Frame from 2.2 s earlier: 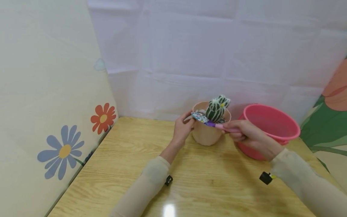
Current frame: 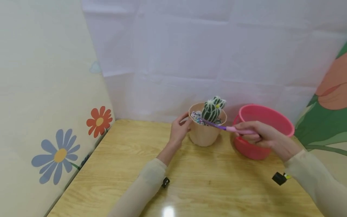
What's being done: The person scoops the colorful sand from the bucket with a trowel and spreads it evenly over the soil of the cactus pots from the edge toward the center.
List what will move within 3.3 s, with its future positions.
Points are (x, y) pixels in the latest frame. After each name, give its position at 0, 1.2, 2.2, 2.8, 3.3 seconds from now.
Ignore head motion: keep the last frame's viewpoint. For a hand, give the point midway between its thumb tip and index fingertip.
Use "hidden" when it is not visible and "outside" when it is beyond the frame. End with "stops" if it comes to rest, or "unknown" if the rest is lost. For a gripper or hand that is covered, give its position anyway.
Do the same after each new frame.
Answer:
purple trowel with pink handle: (223, 128) (252, 132) (277, 118) (283, 117) (281, 116)
left hand: (179, 115) (185, 112) (223, 131) (231, 127) (229, 123)
right hand: (223, 129) (254, 133) (273, 120) (279, 117) (275, 115)

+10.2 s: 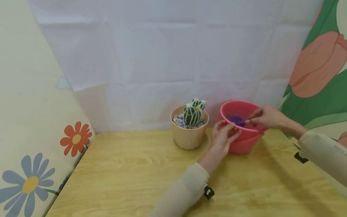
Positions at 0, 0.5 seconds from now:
right hand: (236, 120) (243, 119)

